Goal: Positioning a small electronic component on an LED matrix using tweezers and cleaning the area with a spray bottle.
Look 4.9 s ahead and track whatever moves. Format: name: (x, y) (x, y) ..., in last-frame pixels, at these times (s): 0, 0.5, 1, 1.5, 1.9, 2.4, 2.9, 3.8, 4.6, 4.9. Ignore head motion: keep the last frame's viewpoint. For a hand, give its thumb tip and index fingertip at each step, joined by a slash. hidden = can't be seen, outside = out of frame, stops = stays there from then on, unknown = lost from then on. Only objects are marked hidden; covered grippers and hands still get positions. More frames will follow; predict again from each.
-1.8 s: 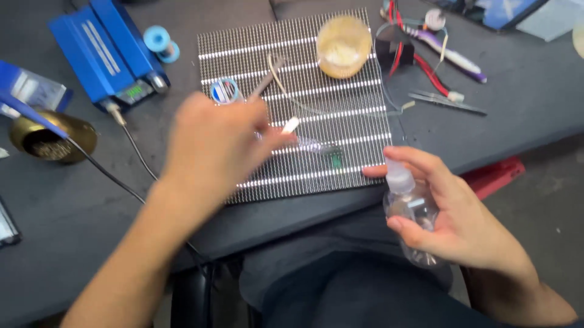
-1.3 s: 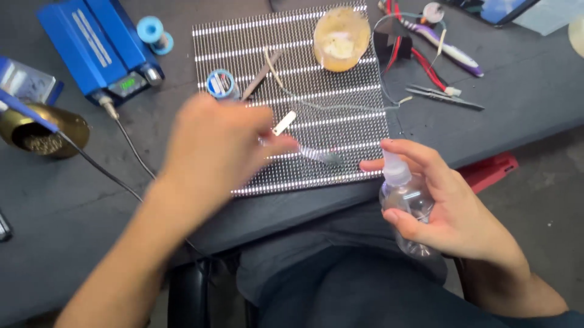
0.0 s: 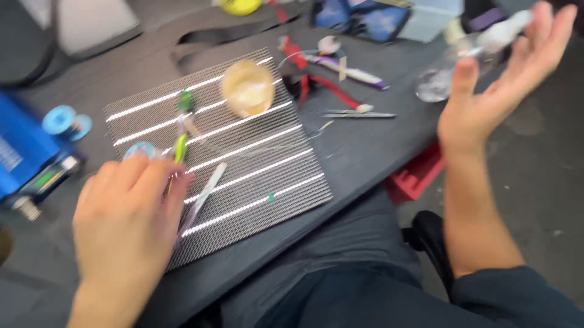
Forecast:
silver curved tweezers with holes: (203, 198) (209, 196) (224, 162) (208, 158) (207, 165) (228, 152) (224, 149) stops
left hand: (187, 174)/(177, 185) (204, 213)/(206, 193) (236, 165)/(236, 154) (231, 161)/(221, 149) (229, 159)/(230, 157) (226, 162)/(230, 164) (221, 157)/(226, 161) stops
right hand: (472, 67)/(563, 27) (327, 243)/(294, 171) (297, 208)/(270, 148) (275, 190)/(262, 141) (272, 186)/(264, 143) (267, 185)/(262, 143) stops

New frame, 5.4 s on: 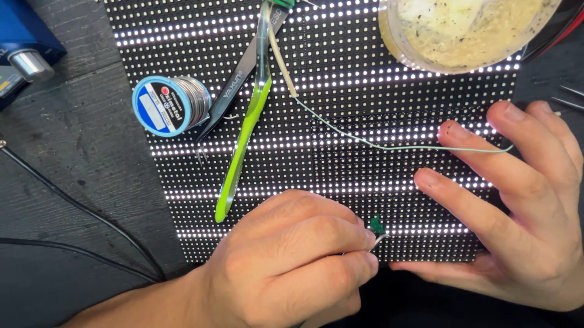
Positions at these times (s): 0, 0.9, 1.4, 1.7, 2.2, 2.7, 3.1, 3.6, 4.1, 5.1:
silver curved tweezers with holes: (376, 241) (373, 240) (379, 236) (379, 232) (379, 229) (372, 230) (300, 285) (301, 291) outside (291, 271)
left hand: (366, 272)/(366, 258) (361, 263)/(362, 260) (370, 265)/(368, 255) (370, 267)/(367, 253) (370, 262)/(367, 248) (359, 253)/(362, 250) (352, 259)/(355, 253) (342, 250)/(346, 246) (350, 275)/(353, 287) (315, 264)/(307, 276)
right hand: (403, 268)/(426, 171) (405, 271)/(425, 174) (407, 269)/(430, 175) (405, 262)/(430, 174) (419, 265)/(429, 172) (412, 254)/(425, 175) (404, 273)/(418, 181) (389, 271)/(417, 182) (386, 293)/(415, 195) (368, 268)/(399, 188)

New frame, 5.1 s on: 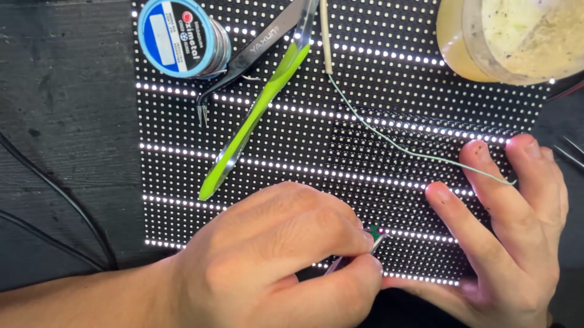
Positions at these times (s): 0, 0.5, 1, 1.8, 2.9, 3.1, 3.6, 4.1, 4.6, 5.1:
silver curved tweezers with holes: (334, 266) (333, 260) (337, 259) outside (454, 308) (451, 315) (402, 286) (354, 273) (390, 222) (376, 233)
left hand: (370, 259)/(355, 275) (373, 249)/(358, 257) (375, 248)/(363, 262) (458, 323)/(438, 320) (493, 322)/(469, 294) (471, 306)/(467, 306) outside/(424, 295) (390, 248)/(397, 240) (376, 233)/(377, 229) (370, 255)/(355, 253)
right hand: (387, 278)/(439, 192) (400, 299)/(440, 188) (398, 287)/(439, 189) (435, 309)/(475, 196) (456, 300)/(487, 188) (451, 298)/(483, 190) (432, 301)/(469, 193) (405, 284)/(444, 189) (403, 283)/(440, 185) (400, 281)/(440, 188)

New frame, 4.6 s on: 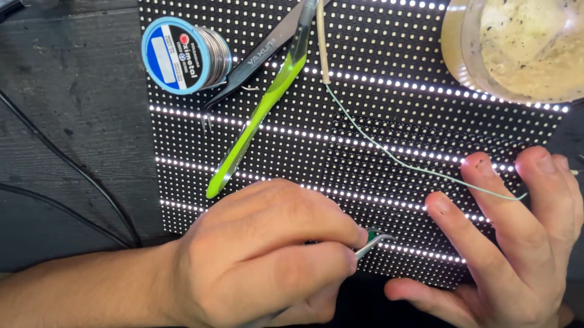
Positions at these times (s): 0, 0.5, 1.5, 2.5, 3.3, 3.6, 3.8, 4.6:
silver curved tweezers with holes: (361, 251) (347, 260) (346, 270) (312, 322) outside outside outside outside
left hand: (345, 261)/(348, 256) (333, 286)/(329, 274) (338, 296)/(332, 278) (367, 274)/(357, 290) (358, 286)/(338, 300) (361, 294)/(342, 299) (359, 290)/(340, 300) (371, 301)/(350, 297)
right hand: (391, 293)/(438, 201) (389, 290)/(438, 203) (387, 298)/(438, 204) (384, 298)/(441, 202) stops

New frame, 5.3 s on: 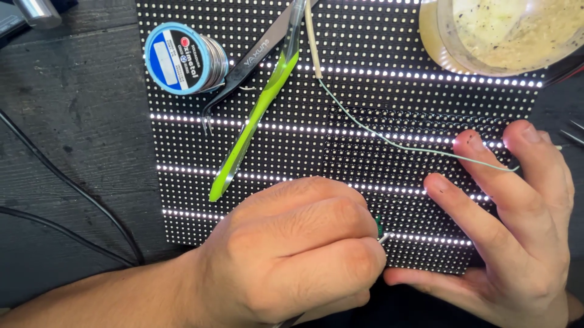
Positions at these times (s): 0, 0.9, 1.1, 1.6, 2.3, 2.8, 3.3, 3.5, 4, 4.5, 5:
silver curved tweezers with holes: (296, 319) (387, 240) (387, 240) (392, 240) stops
left hand: (382, 250)/(361, 263) (388, 258)/(365, 266) (390, 259)/(369, 264) (391, 256)/(372, 263) (393, 256)/(374, 263) (396, 257)/(376, 261) (398, 256)/(378, 260) (394, 258)/(374, 261) (392, 253)/(374, 262) (389, 251)/(374, 265) (389, 247)/(373, 263)

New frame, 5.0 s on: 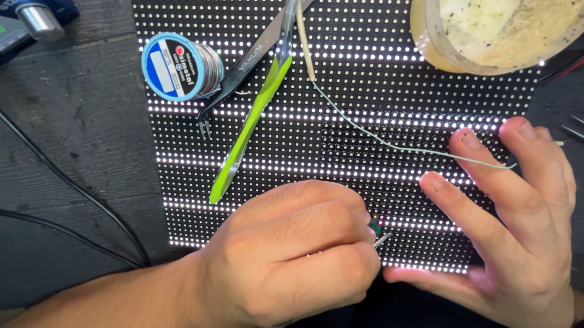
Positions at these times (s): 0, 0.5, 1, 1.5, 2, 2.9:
left hand: (374, 249)/(361, 264) (377, 249)/(365, 265) (386, 246)/(367, 263) (378, 245)/(364, 263) stops

